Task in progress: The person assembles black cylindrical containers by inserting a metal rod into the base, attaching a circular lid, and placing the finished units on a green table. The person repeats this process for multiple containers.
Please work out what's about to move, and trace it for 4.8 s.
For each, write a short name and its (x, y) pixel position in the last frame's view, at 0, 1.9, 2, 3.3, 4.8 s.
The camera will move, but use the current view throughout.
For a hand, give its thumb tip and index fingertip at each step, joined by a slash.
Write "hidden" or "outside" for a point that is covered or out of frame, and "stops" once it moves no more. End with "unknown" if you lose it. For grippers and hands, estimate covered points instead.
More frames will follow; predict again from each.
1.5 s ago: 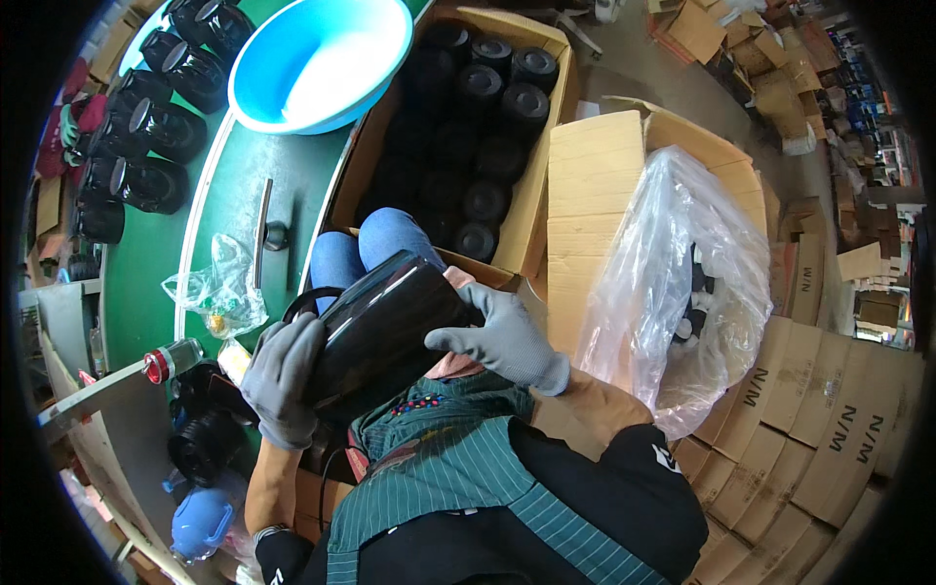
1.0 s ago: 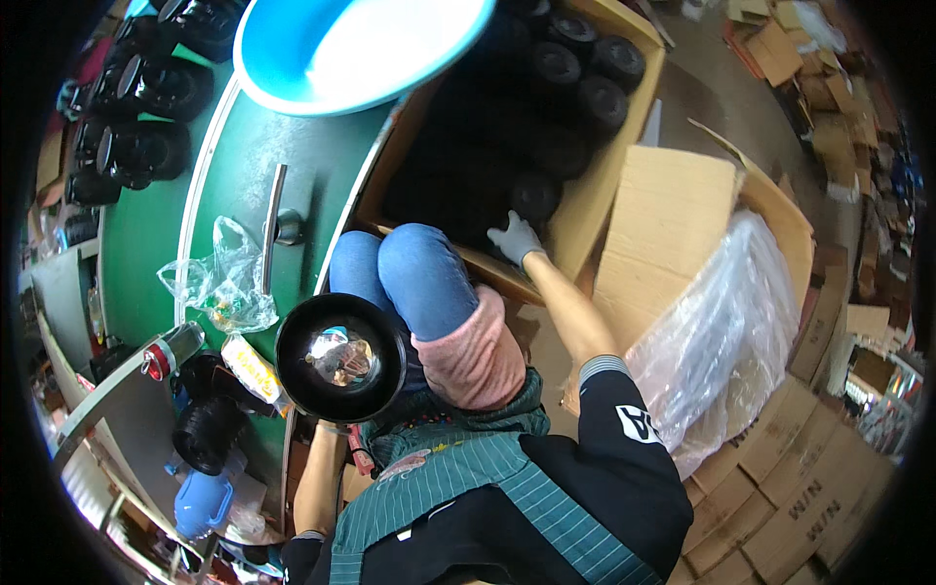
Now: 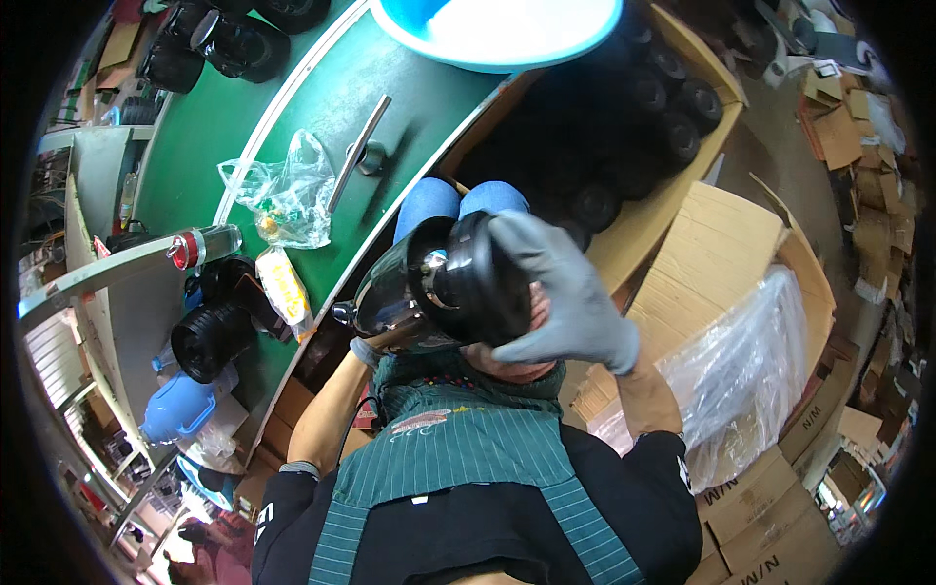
glossy black thermos jug: (401, 292) (429, 353) (430, 353) (457, 356) (457, 356)
round black base cap: (488, 278) (498, 397) (502, 394) (460, 341) (460, 341)
metal T-handle wrench: (363, 155) (363, 155) (363, 155) (446, 304) (435, 346)
left hand: (414, 308)/(429, 283) (383, 352)/(392, 324) (383, 354)/(392, 326) (414, 339)/(432, 288) (563, 282)/(561, 296)
right hand: (499, 346)/(492, 223) (480, 477)/(481, 365) (484, 475)/(486, 353) (537, 250)/(489, 210) (414, 442)/(403, 422)

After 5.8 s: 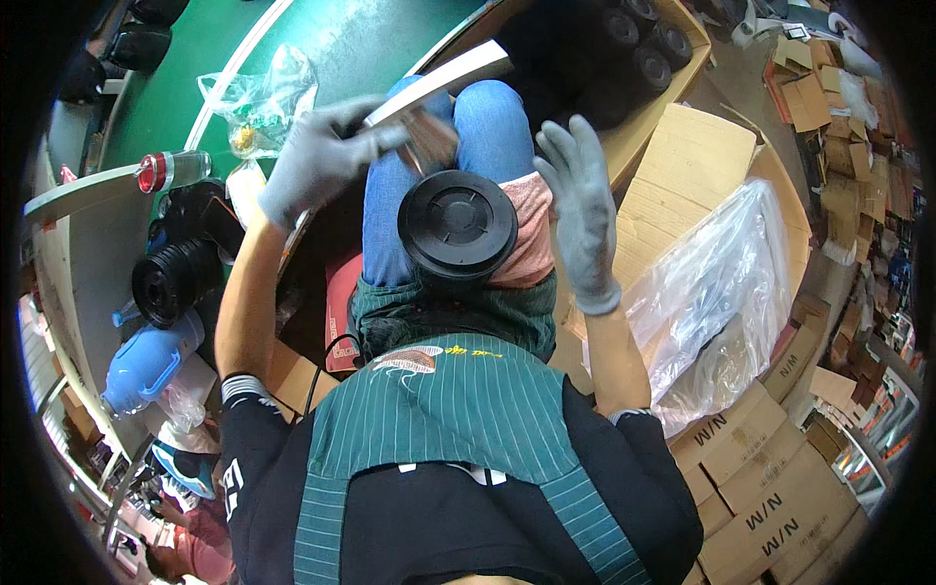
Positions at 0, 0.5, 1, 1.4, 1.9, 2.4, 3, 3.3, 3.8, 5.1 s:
glossy black thermos jug: (456, 256) (456, 256) (456, 256) (456, 256) (446, 255) (463, 222) (342, 169) (330, 168) (387, 157) (422, 175)
round black base cap: (458, 224) (458, 224) (458, 224) (458, 224) (442, 214) (516, 197) hidden hidden hidden hidden
metal T-handle wrench: (431, 99) (455, 193) (435, 203) (421, 242) (383, 62) (351, 48) stops
left hand: (407, 131)/(404, 109) (455, 237)/(410, 185) (430, 228)/(414, 187) (402, 232)/(411, 189) (377, 94)/(368, 73) (373, 151)/(367, 91) (330, 140)/(323, 149) (297, 144)/(293, 148) (355, 156)/(346, 164) (479, 222)/(446, 207)
right hand: (591, 194)/(574, 121) (467, 108)/(424, 100) (472, 101)/(455, 129) (505, 233)/(508, 267) (467, 265)/(481, 169) (513, 285)/(542, 195) (713, 307)/(712, 303) (648, 278)/(652, 284) (639, 260)/(648, 261) (522, 218)/(523, 116)

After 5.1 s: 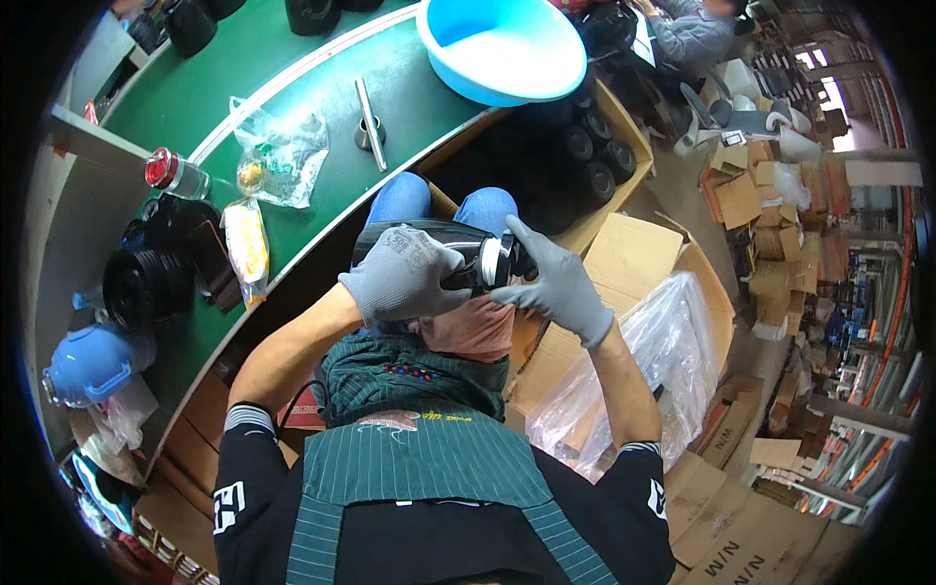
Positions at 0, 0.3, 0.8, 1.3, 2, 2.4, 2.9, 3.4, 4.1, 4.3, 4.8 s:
glossy black thermos jug: (417, 252) (420, 260) (425, 263) (407, 220) (255, 26) (273, 20) stops
black and silver screw lid: (500, 260) (497, 279) (497, 278) (481, 268) outside outside stops
glossy black thermos jug: hidden hidden hidden hidden (107, 155) (107, 155) (105, 169) outside (471, 277) (457, 271) (362, 283)
left hand: (462, 296)/(435, 280) (464, 307)/(437, 291) (459, 308)/(431, 292) (439, 298)/(426, 295) (271, 18)/(272, 24) (200, 66)/(189, 73) (108, 140)/(99, 147) (170, 45)/(180, 17) (358, 295)/(375, 231) (388, 290)/(389, 235) (358, 262)/(359, 243)
right hand: (496, 296)/(508, 216) (503, 306)/(503, 240) (508, 314)/(509, 249) (496, 266)/(483, 268) (485, 247)/(461, 267) (490, 253)/(464, 275) (486, 256)/(460, 274) (458, 232)/(443, 215) (513, 332)/(531, 304) (506, 341)/(532, 306) (504, 238)/(496, 225)

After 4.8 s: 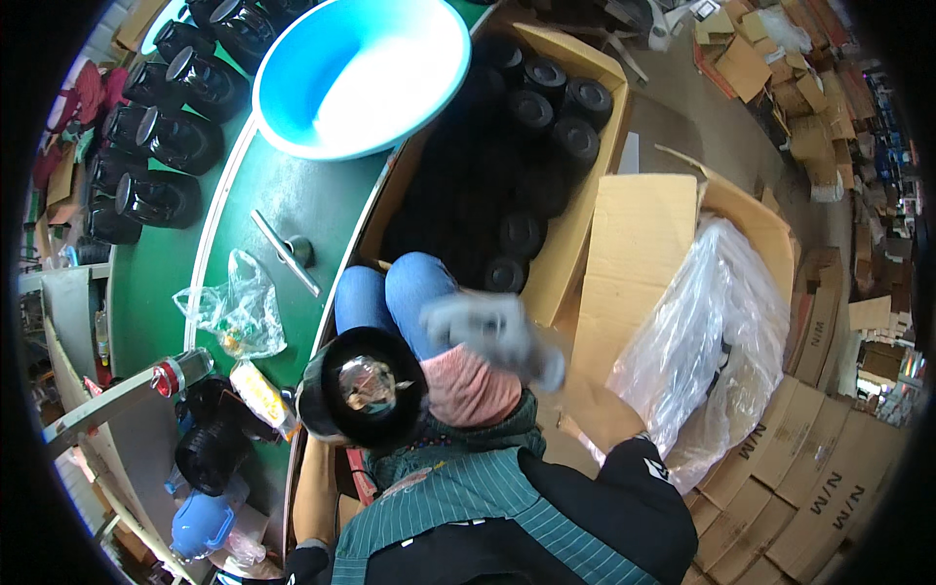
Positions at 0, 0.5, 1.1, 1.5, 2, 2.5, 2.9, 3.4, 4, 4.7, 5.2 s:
metal T-handle wrench: (290, 253) (290, 253) (290, 253) (290, 253) (290, 253) (290, 253) (290, 253) (290, 253) (290, 253) (317, 239) (397, 398)
glossy black thermos jug: (366, 389) (367, 390) (370, 355) (391, 385) (383, 366) (406, 378) (401, 385) (410, 371) (478, 350) (443, 399) (443, 399)
round black base cap: hidden hidden (394, 335) (417, 402) (438, 362) (478, 360) (461, 389) (469, 347) (446, 370) (419, 396) (419, 396)
left hand: (352, 375)/(346, 354) (371, 377)/(365, 357) (379, 366)/(375, 339) (389, 412)/(395, 367) (323, 395)/(322, 371) (333, 419)/(318, 392) (328, 417)/(316, 387) (357, 433)/(325, 403) (377, 489)/(336, 435) (314, 270)/(307, 242) (404, 427)/(386, 372)
right hand: (451, 326)/(439, 313) (486, 97)/(506, 74) (415, 402)/(399, 304) (442, 468)/(396, 400) (447, 447)/(432, 339) (451, 367)/(429, 341) (435, 415)/(416, 346) (467, 360)/(438, 324) (507, 320)/(459, 304) (420, 386)/(393, 305) (428, 316)/(390, 297)

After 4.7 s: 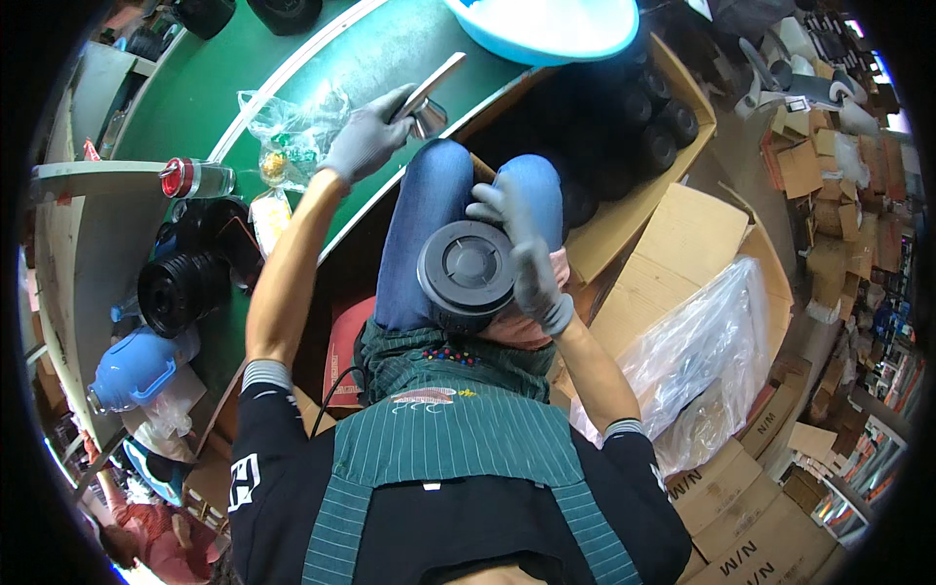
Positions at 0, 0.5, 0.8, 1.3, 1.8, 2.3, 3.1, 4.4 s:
metal T-handle wrench: (426, 99) (488, 261) (487, 259) (478, 288) (481, 270) (481, 275) (362, 96) (363, 94)
glossy black thermos jug: (467, 295) (467, 295) (467, 295) (467, 295) (467, 295) (467, 295) (455, 315) (349, 242)
round black base cap: (468, 266) (468, 266) (468, 266) (468, 266) (468, 266) (468, 266) (465, 317) hidden
left hand: (406, 127)/(407, 100) (480, 297)/(497, 227) (497, 291)/(486, 213) (500, 164)/(525, 189) (542, 167)/(529, 214) (594, 200)/(563, 222) (368, 114)/(344, 108) (354, 252)/(328, 222)
right hand: (523, 255)/(499, 181) (539, 200)/(507, 170) (514, 201)/(514, 181) (518, 382)/(535, 378) (491, 401)/(522, 381) (436, 416)/(422, 387) (469, 379)/(512, 287) (708, 341)/(704, 333)

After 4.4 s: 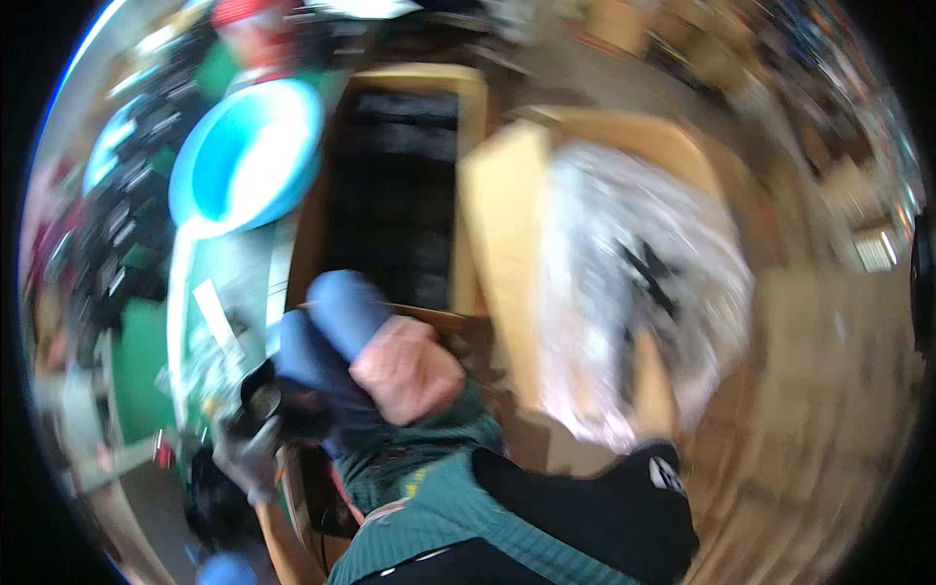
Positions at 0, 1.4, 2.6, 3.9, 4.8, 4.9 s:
glossy black thermos jug: (285, 409) (319, 352) (320, 348) (328, 355) (336, 345) (339, 356)
black and silver screw lid: hidden (362, 253) (351, 263) (356, 254) (299, 344) (311, 357)
left hand: (269, 419)/(241, 409) (261, 349)/(243, 356) (258, 329)/(247, 342) (293, 374)/(259, 359) (314, 391)/(283, 374) (323, 397)/(293, 379)
right hand: (637, 267)/(633, 261) (341, 265)/(370, 219) (330, 273)/(357, 226) (344, 268)/(362, 229) (321, 382)/(285, 300) (348, 376)/(277, 326)

